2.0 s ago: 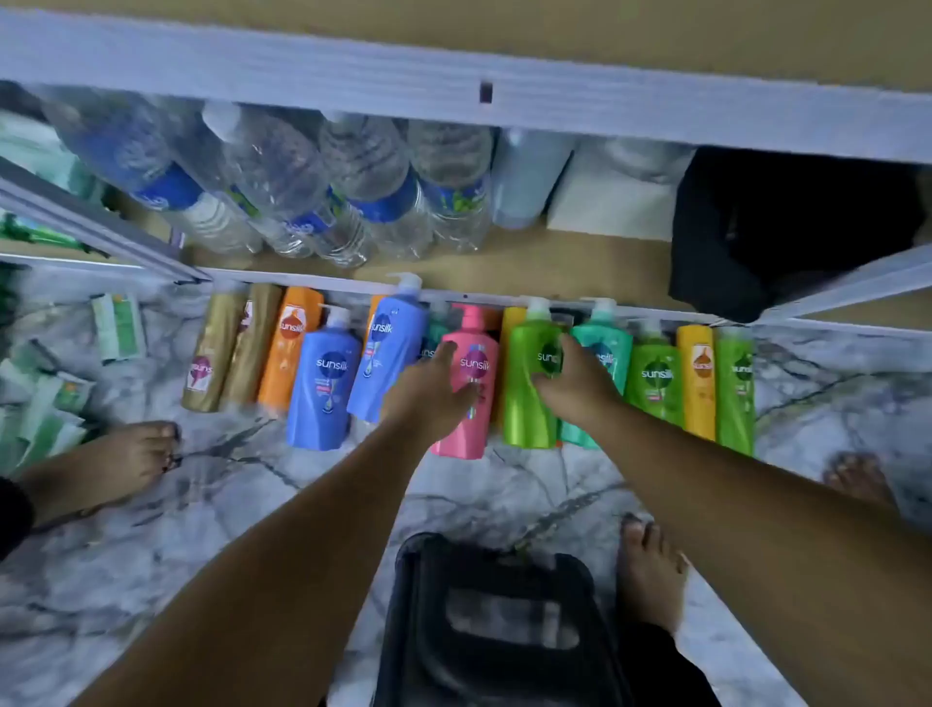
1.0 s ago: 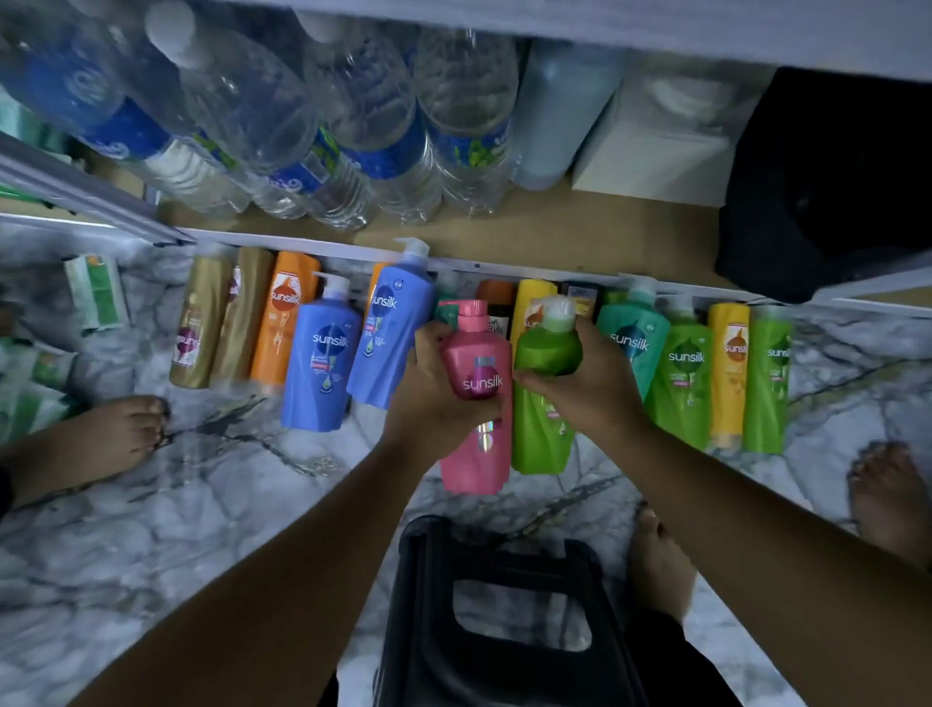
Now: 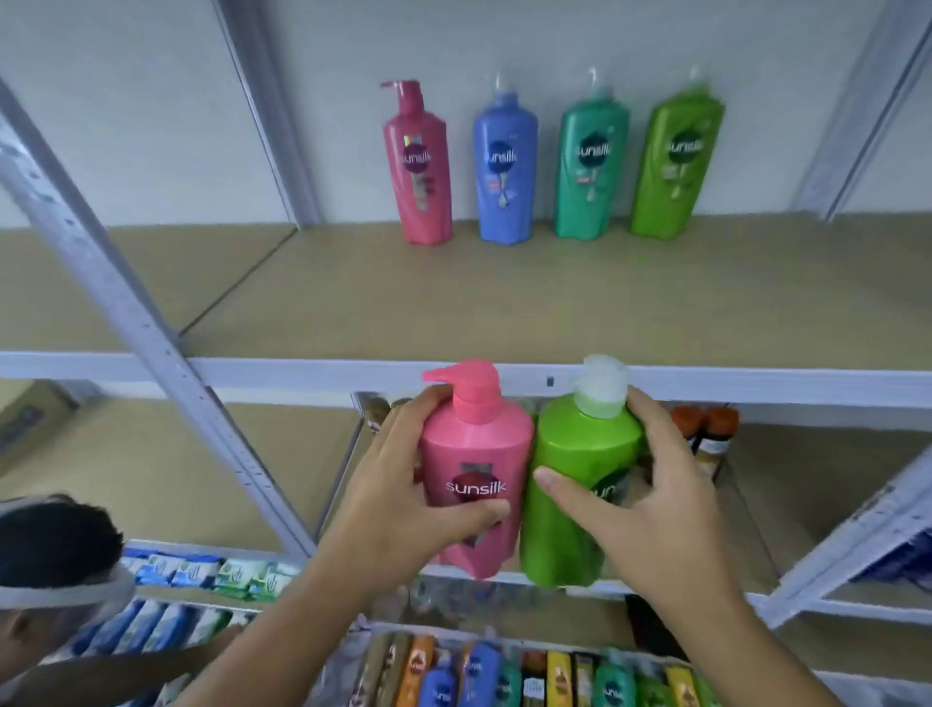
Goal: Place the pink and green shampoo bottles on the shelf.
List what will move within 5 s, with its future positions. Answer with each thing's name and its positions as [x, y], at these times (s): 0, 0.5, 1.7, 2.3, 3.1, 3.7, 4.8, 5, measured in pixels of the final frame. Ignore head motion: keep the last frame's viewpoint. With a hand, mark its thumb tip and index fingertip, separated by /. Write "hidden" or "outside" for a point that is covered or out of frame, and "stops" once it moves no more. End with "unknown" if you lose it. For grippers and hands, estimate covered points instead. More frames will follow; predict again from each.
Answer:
pink Sunsilk pump bottle: [475, 478] [412, 204] [374, 212] [358, 202] [497, 204] [503, 180] [505, 197] [505, 197]
lime green Sunsilk pump bottle: [580, 481] [547, 207] [455, 212] [421, 198] stops
left hand: [504, 520]/[457, 395] [461, 252]/[395, 104] [402, 270]/[365, 232] [388, 267]/[359, 237] [468, 299]/[457, 284] [433, 267]/[405, 276] [427, 362]/[420, 341] [423, 418]/[419, 388]
right hand: [541, 482]/[598, 390] [493, 182]/[584, 75] [442, 276]/[470, 223] [424, 265]/[432, 218] [506, 284]/[515, 239] [517, 255]/[526, 226] [491, 372]/[496, 333] [493, 423]/[486, 381]

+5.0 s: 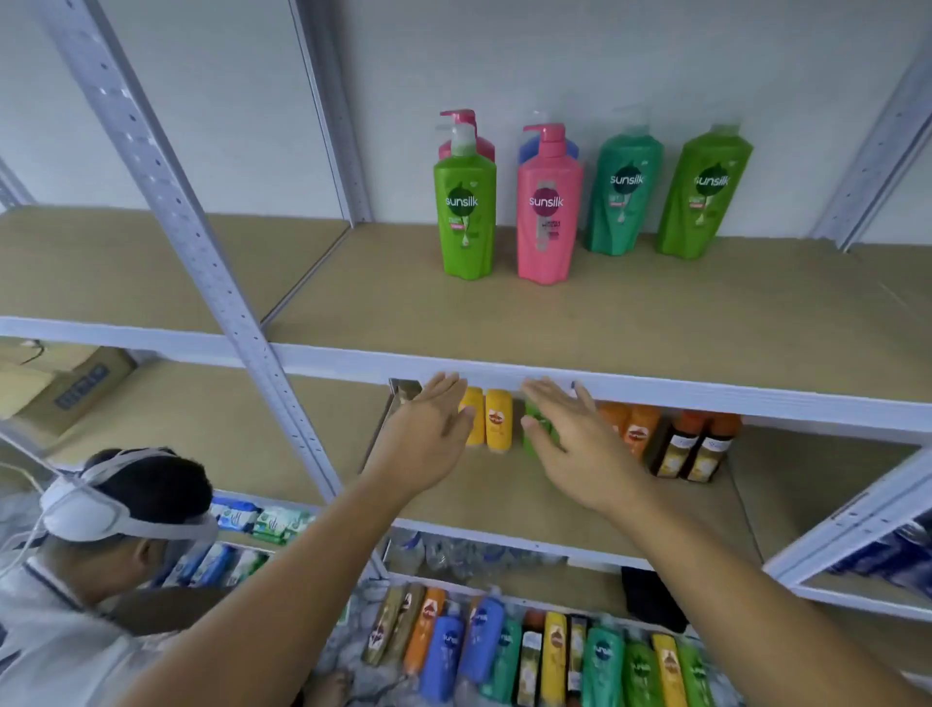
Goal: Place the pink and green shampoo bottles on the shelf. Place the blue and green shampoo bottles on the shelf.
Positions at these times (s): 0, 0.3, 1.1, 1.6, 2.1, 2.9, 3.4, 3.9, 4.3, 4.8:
blue Sunsilk pump bottle: [482, 636] [482, 636] [482, 636] [482, 636] [480, 634] [470, 652] [482, 612] [532, 506] [601, 370] [621, 277]
teal green Sunsilk pump bottle: [504, 659] [504, 659] [504, 659] [504, 659] [504, 666] [499, 672] [522, 614] [603, 506] [701, 383] [698, 283]
left hand: [468, 408]/[463, 382] [462, 626]/[459, 618] [457, 691]/[447, 663] [487, 652]/[476, 627] [499, 639]/[476, 612] [486, 666]/[461, 629] [500, 644]/[476, 593] [561, 538]/[520, 441] [644, 387]/[595, 266] [670, 280]/[617, 197]
right hand: [527, 417]/[522, 381] [525, 631]/[521, 599] [506, 697]/[511, 674] [502, 659]/[509, 643] [500, 646]/[514, 627] [489, 660]/[503, 641] [517, 622]/[527, 581] [602, 508]/[627, 451] [703, 359]/[752, 291] [701, 250]/[739, 195]

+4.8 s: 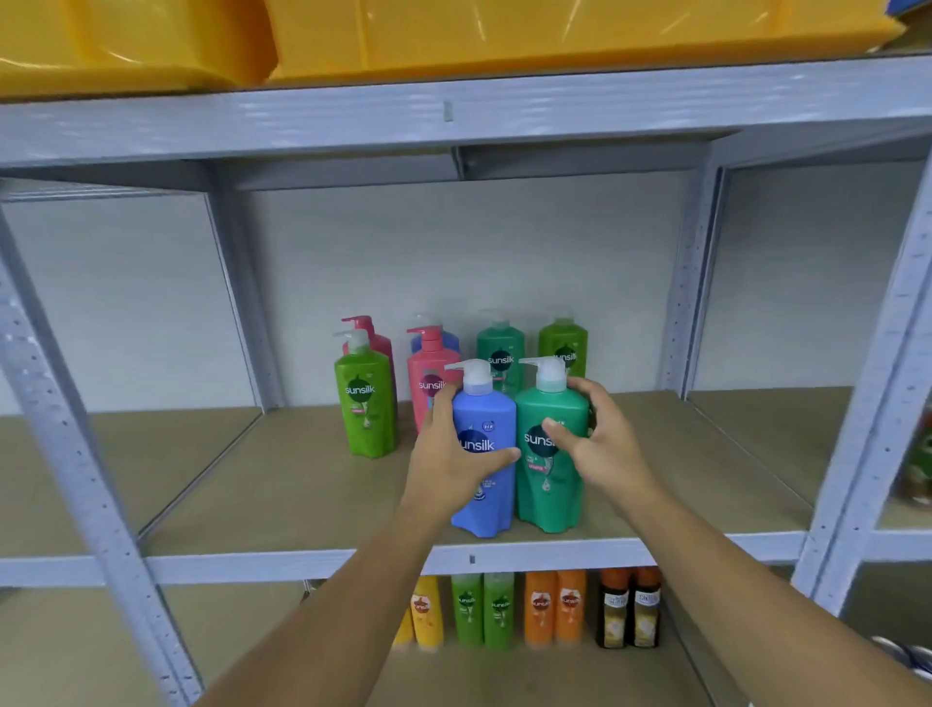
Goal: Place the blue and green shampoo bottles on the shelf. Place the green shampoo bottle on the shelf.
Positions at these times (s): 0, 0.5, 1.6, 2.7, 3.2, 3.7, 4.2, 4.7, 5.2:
blue Sunsilk pump bottle: [482, 455] [492, 433] [509, 381] [503, 386] stops
teal green Sunsilk pump bottle: [550, 450] [559, 434] [569, 386] stops
left hand: [522, 453]/[471, 389] [511, 486]/[480, 421] [521, 437]/[493, 425] [507, 500]/[491, 481] [488, 703]/[477, 661] outside outside outside outside
right hand: [544, 425]/[561, 380] [551, 494]/[564, 442] [574, 440]/[578, 420] [552, 501]/[560, 488] [529, 685]/[528, 634] outside outside outside outside

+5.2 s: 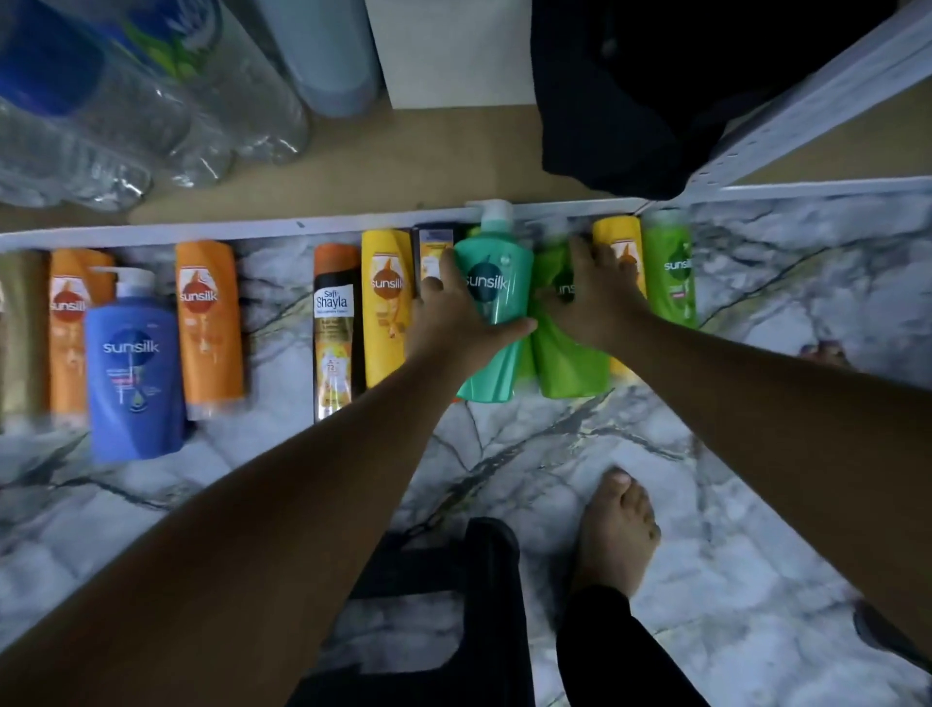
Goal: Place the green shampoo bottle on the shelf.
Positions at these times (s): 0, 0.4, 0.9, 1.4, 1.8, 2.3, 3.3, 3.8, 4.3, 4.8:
teal green Sunsilk pump bottle: [491, 309] [473, 363] [399, 482] hidden hidden hidden hidden hidden hidden hidden
lime green Sunsilk pump bottle: [566, 321] [552, 395] [551, 487] hidden hidden hidden hidden hidden hidden hidden
left hand: [535, 325]/[455, 259] [515, 382]/[442, 321] [452, 538]/[367, 399] unknown
right hand: [537, 297]/[578, 236] [519, 377]/[565, 331] [526, 496]/[580, 405] unknown

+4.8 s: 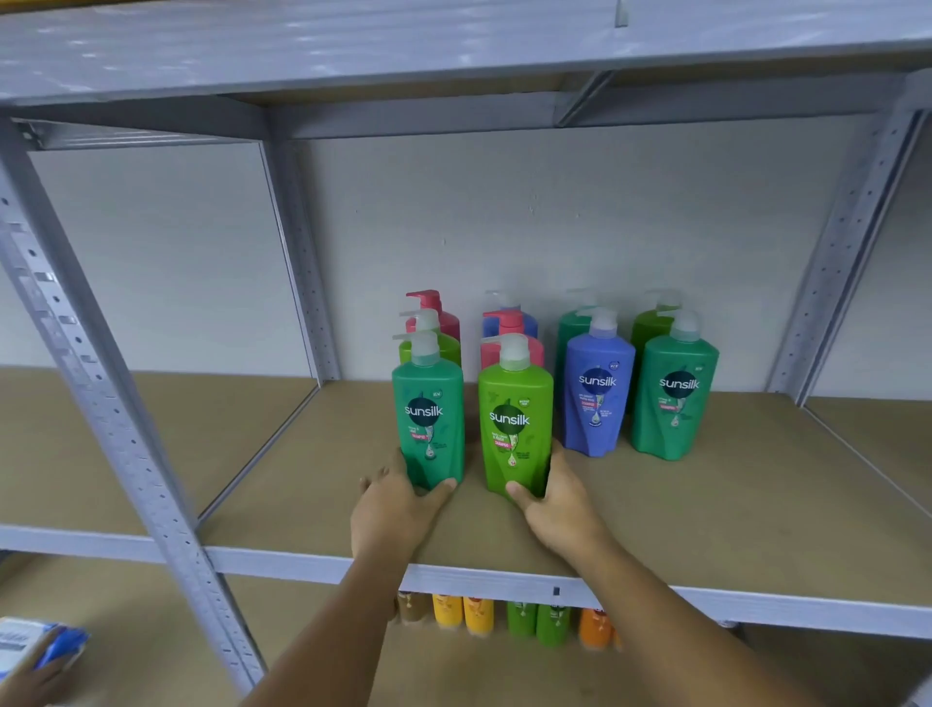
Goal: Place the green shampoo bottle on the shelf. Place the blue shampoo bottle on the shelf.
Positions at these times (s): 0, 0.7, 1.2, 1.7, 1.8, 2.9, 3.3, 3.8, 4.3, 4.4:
blue Sunsilk pump bottle: outside outside outside outside outside outside outside outside [579, 680] [603, 633]
left hand: [455, 480]/[414, 459] [442, 641]/[436, 604] outside outside outside outside outside outside outside/[560, 648] outside/[584, 602]
right hand: [510, 486]/[534, 440] [511, 640]/[497, 591] outside outside outside outside outside outside [572, 680]/[595, 576] [601, 635]/[629, 535]

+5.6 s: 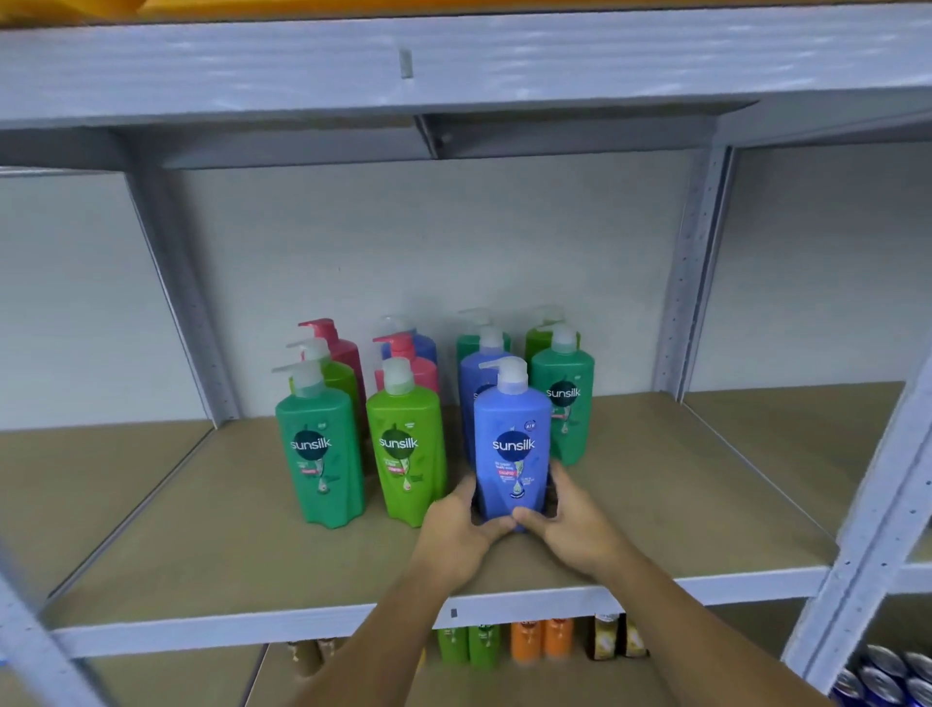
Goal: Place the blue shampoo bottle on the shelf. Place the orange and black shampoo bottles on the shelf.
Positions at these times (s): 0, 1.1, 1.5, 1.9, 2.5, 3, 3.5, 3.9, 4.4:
left hand: [524, 523]/[498, 483] [487, 509]/[474, 467] [463, 585]/[458, 554] outside/[427, 679] outside outside outside outside outside
right hand: [513, 515]/[521, 464] [510, 508]/[513, 474] [505, 577]/[516, 538] outside/[484, 666] outside outside outside outside outside

